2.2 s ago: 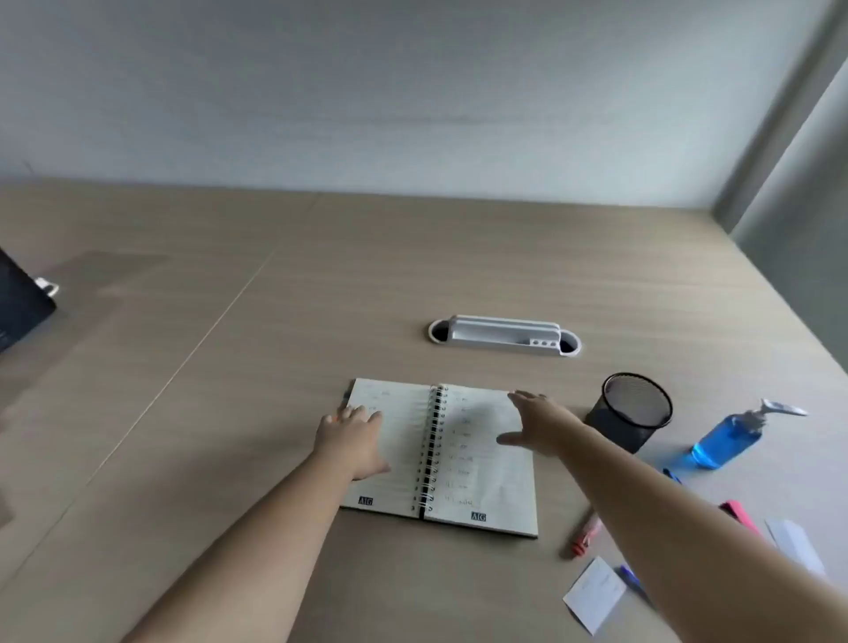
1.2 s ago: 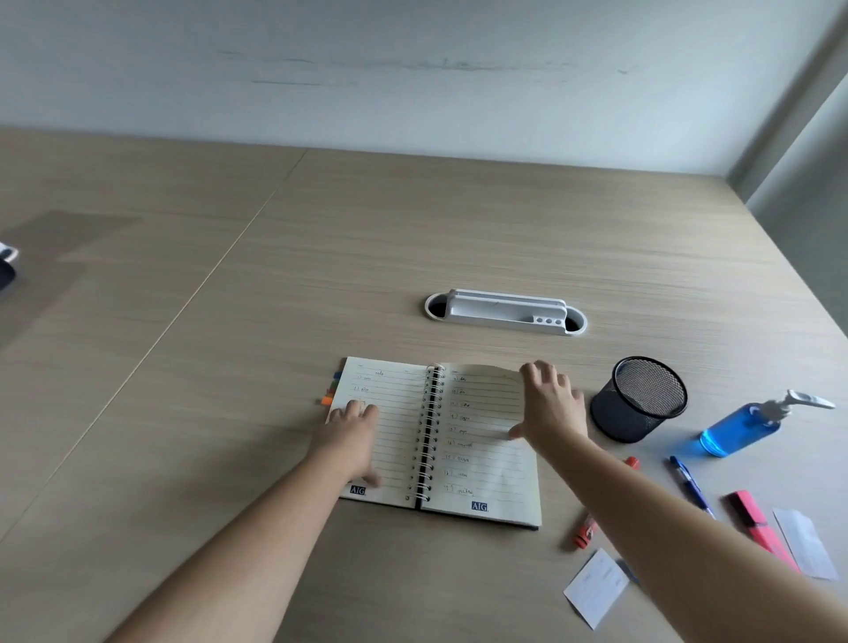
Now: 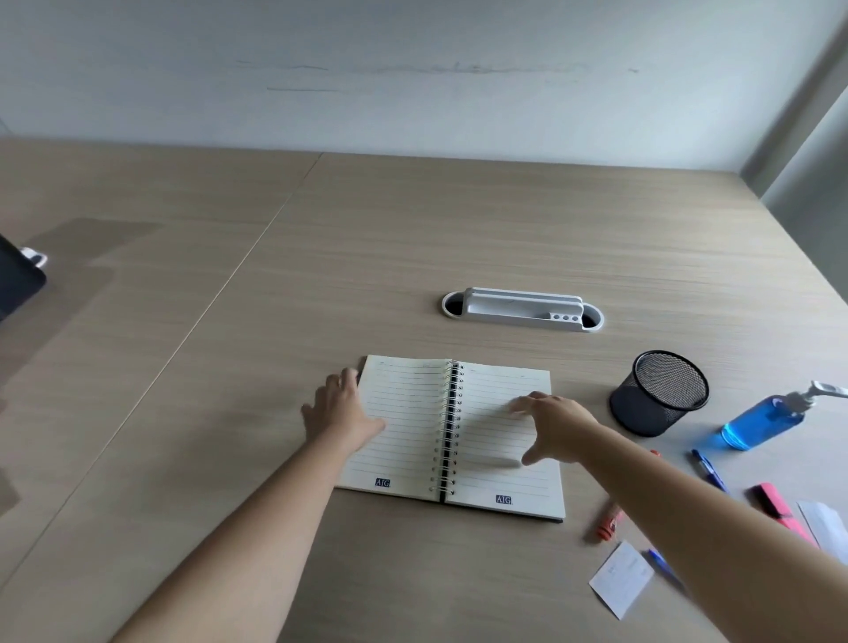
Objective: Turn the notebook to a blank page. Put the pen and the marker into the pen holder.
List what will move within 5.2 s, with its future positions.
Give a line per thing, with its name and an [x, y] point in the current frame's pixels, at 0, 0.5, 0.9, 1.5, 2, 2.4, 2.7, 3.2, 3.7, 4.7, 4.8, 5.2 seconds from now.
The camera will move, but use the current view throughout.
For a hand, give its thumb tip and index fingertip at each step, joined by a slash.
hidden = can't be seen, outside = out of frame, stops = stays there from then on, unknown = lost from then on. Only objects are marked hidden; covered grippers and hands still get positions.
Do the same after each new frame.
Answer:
spiral notebook: [450, 432] [449, 434] [449, 431] [459, 400] [462, 374] stops
red-capped marker: [616, 513] [616, 513] [616, 513] [616, 513] [616, 513] [616, 513] [616, 513] [646, 482] [674, 310] [641, 366] stops
tan pen with blue cap: hidden hidden [671, 508] [671, 508] [671, 508] [671, 508] [671, 508] [712, 521] [731, 340] [662, 379] stops
light blue ballpoint pen: [666, 569] [666, 569] [666, 569] [666, 569] [666, 569] [666, 569] [666, 569] [666, 569] [666, 569] [666, 569] [682, 595] [681, 568]
clear pen with dark blue grip: [714, 477] [714, 477] [714, 477] [714, 477] [714, 477] [714, 477] [714, 477] [714, 477] [714, 477] [714, 477] [735, 510] [752, 511]
left hand: [387, 421]/[354, 378] [431, 479]/[441, 372] [407, 473]/[396, 411] [432, 453]/[413, 379] [439, 421]/[419, 369] [513, 441]/[510, 424] [617, 511]/[590, 496] [618, 513]/[612, 514] [692, 328]/[679, 327] [681, 546]/[672, 517] [682, 568]/[674, 532] [684, 570]/[669, 547]
right hand: [520, 462]/[507, 406] [519, 463]/[508, 404] [504, 476]/[508, 419] [504, 469]/[513, 389] [511, 431]/[520, 368] [632, 418]/[635, 431] [669, 530]/[689, 537] [707, 536]/[716, 534] [736, 335]/[727, 344] [748, 496]/[746, 499] [741, 513]/[741, 506] [758, 530]/[771, 529]

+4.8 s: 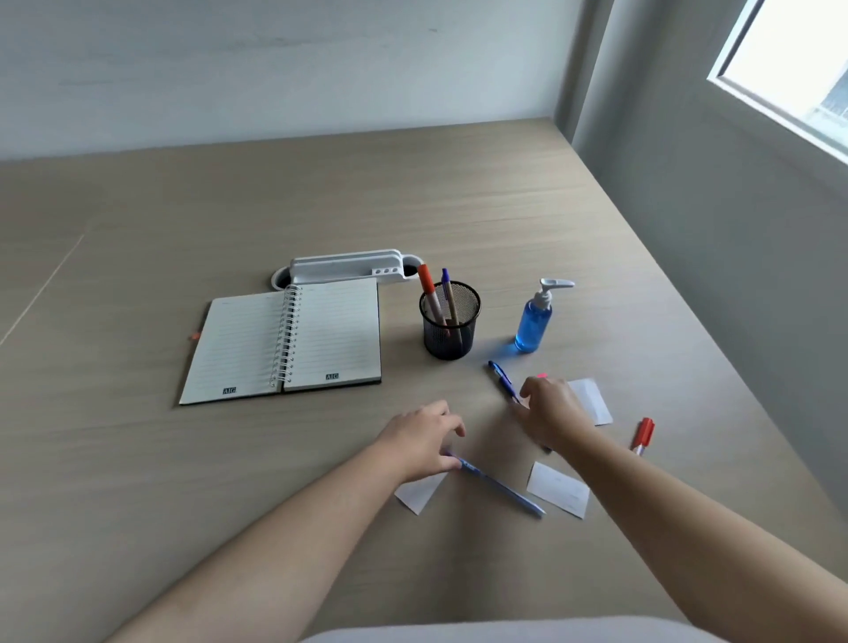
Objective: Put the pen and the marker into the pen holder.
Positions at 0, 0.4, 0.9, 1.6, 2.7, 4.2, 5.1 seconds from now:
light blue ballpoint pen: [497, 484] [490, 462] [416, 290] [403, 239] stops
clear pen with dark blue grip: [518, 402] [521, 398] [487, 258] [422, 246] stops
pink highlighter: [542, 379] [542, 379] [542, 379] [542, 379] [540, 412] [407, 270] [407, 270]
red-capped marker: [637, 445] [637, 445] [637, 445] [637, 445] [666, 444] [431, 254] [431, 254]
black mesh pen holder: [449, 321] [449, 321] [449, 321] [449, 321] [449, 321] [449, 321] [418, 277]
left hand: [462, 458]/[463, 431] [464, 459]/[456, 445] [416, 252]/[408, 251] [428, 263]/[412, 254] [555, 386]/[538, 398] [429, 297]/[409, 290] [396, 268]/[390, 263]
right hand: [515, 402]/[522, 397] [523, 411]/[531, 408] [483, 264]/[483, 263] [483, 295]/[479, 288] [656, 432]/[666, 449] [470, 297]/[486, 280] [428, 257]/[422, 251]

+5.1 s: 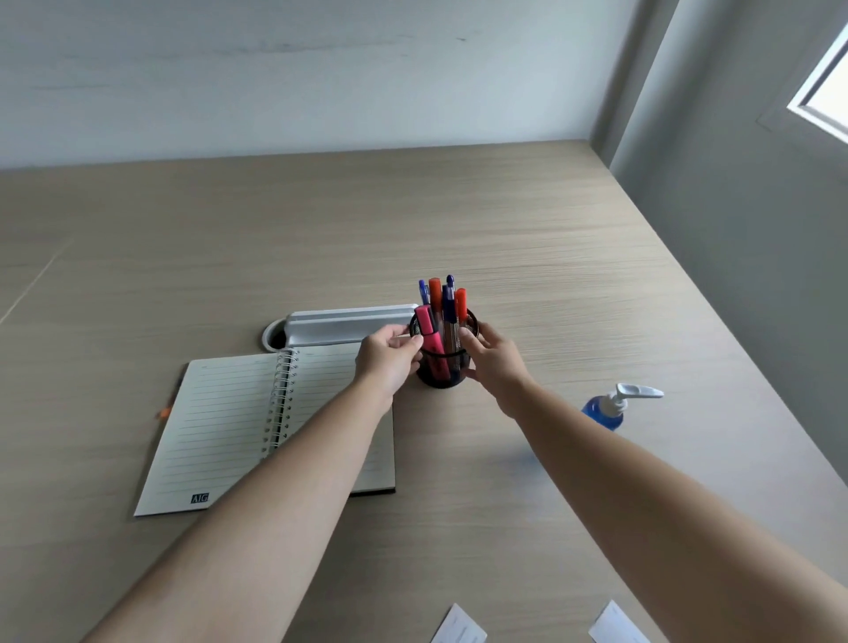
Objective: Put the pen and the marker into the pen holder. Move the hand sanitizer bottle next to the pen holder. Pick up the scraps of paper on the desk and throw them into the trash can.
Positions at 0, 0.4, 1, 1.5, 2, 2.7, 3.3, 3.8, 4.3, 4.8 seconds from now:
blue hand sanitizer pump bottle: [604, 414] [604, 414] [597, 427] [525, 343] [521, 346] stops
white paper scrap with writing: [458, 627] [458, 627] [458, 627] [458, 627] [458, 627] [450, 634] [454, 640] [475, 579] [536, 551] [510, 550]
white paper scrap: [617, 626] [617, 626] [617, 626] [617, 626] [617, 626] [618, 640] [608, 628] [612, 617] [580, 565] [547, 566]
left hand: [418, 339]/[408, 329] [471, 431]/[467, 416] [621, 397]/[617, 389] [539, 307]/[539, 308] [527, 338]/[527, 315] outside/[481, 595] outside [476, 597]/[488, 603] [570, 609]/[572, 592] [541, 599]/[544, 580]
right hand: [459, 329]/[450, 320] [538, 434]/[533, 435] [589, 440]/[592, 401] [520, 348]/[523, 319] [541, 385]/[547, 348] outside/[574, 604] outside/[584, 592] [616, 620]/[613, 639] [606, 544]/[625, 572] [673, 578]/[645, 490]

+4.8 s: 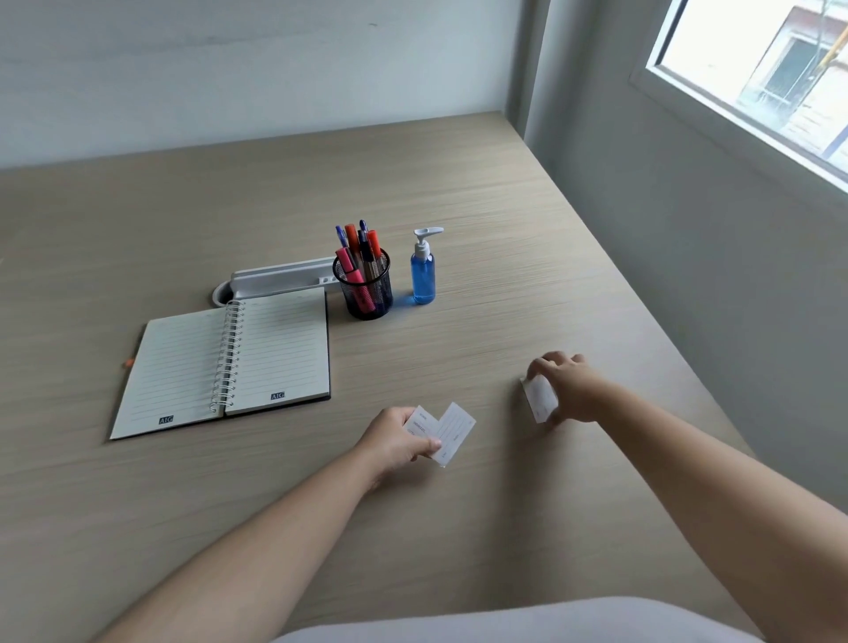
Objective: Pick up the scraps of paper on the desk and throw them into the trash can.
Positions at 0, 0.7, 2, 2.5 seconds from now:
white paper scrap with writing: [424, 427] [416, 444] outside outside
white paper scrap: [452, 434] [446, 448] outside outside
white paper scrap: [539, 398] [547, 408] outside outside
left hand: [439, 446]/[439, 432] [433, 462]/[433, 449] outside outside
right hand: [545, 428]/[528, 372] [540, 414]/[547, 397] outside outside

